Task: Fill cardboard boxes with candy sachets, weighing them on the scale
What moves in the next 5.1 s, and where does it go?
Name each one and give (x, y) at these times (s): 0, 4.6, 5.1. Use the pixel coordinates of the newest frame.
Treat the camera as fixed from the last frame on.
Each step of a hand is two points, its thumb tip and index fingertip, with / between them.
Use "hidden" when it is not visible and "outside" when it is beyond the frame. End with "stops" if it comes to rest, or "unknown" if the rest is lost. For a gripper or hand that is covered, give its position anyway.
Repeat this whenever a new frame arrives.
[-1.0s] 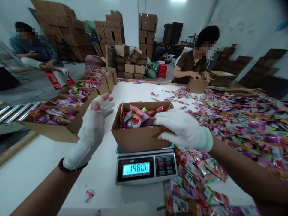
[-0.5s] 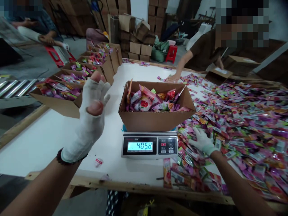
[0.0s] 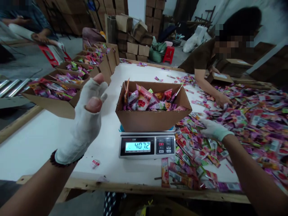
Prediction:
open cardboard box of candy sachets: hidden (194, 101) (197, 92)
right hand: (198, 127)/(196, 120) (198, 117)/(195, 116) (208, 111)/(203, 105)

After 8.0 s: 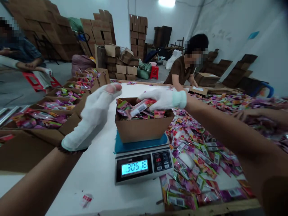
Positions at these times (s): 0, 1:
red candy sachet: (141, 108) (151, 115)
left hand: (114, 87)/(121, 88) (104, 100)/(110, 97)
right hand: (147, 107)/(139, 101) (160, 110)/(156, 112)

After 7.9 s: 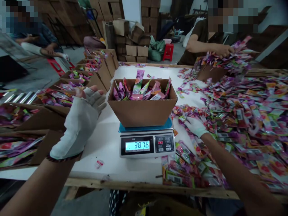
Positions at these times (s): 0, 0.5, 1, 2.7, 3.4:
small bunch of candy sachets: hidden (203, 90) (131, 91) (134, 82) (135, 85)
left hand: (78, 83)/(97, 89) (119, 100)/(120, 85) (125, 105)/(127, 102) (114, 140)/(114, 137) (113, 142)/(115, 140)
right hand: (185, 121)/(185, 121) (205, 90)/(207, 96) (126, 102)/(136, 99) (228, 106)/(226, 98) (125, 76)/(127, 79)

